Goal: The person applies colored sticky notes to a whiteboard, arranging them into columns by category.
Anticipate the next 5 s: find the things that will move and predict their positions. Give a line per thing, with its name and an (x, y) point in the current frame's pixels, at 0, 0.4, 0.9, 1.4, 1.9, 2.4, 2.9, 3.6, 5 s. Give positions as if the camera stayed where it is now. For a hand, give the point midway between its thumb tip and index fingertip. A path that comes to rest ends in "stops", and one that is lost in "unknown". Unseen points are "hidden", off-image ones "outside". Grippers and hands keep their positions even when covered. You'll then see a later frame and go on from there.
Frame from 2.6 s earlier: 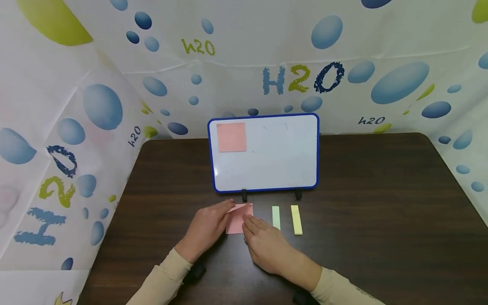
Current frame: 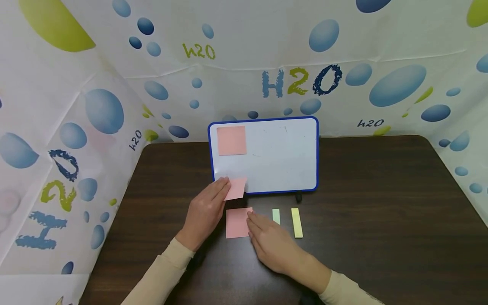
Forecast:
pink square sticky note: (233, 189) (234, 183) (234, 177) (233, 172) (234, 171) stops
left hand: (224, 191) (223, 184) (223, 178) (223, 174) (224, 173) (225, 173) (225, 174) (225, 175) (227, 180)
right hand: (242, 227) (256, 204) (275, 186) (288, 176) (294, 172) stops

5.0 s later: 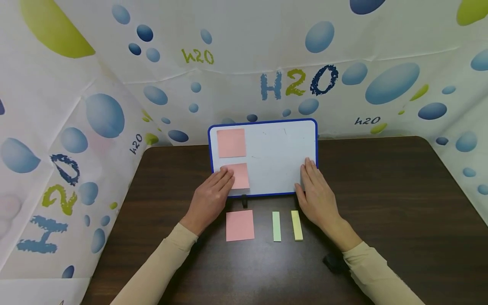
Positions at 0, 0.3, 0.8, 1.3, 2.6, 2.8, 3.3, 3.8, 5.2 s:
left hand: (226, 182) (228, 184) (229, 184) (229, 188) (229, 196) unknown

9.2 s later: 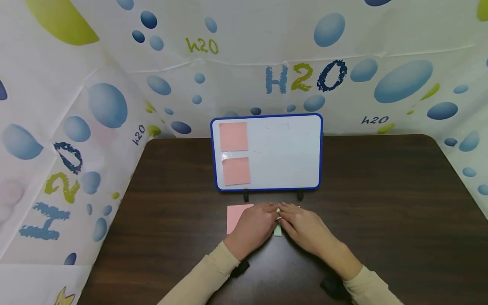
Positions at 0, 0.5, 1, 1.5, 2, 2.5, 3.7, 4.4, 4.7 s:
light green sticky strip: (278, 215) (279, 214) (279, 214) (278, 213) (279, 214) (278, 214) (275, 210) stops
left hand: (273, 216) (271, 216) (271, 216) (271, 216) (273, 217) (273, 217) (270, 208) stops
right hand: (272, 216) (277, 220) (276, 227) (272, 231) stops

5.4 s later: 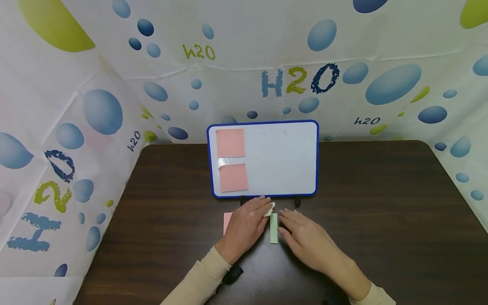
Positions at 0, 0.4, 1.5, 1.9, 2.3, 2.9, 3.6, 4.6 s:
light green sticky strip: (270, 210) (269, 206) (269, 191) (270, 191) (269, 192) (266, 174) (265, 158) (259, 147)
left hand: (266, 210) (264, 206) (262, 189) (263, 189) (262, 190) (261, 172) (258, 155) (253, 143)
right hand: (273, 223) (281, 209) (289, 182) (292, 175) (291, 174) unknown

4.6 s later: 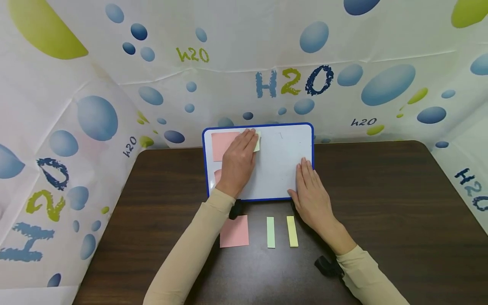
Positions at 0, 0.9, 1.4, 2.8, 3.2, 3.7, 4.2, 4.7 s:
left hand: (251, 140) (254, 142) (255, 143) (258, 152) (258, 154) (257, 156) (258, 159) (259, 164)

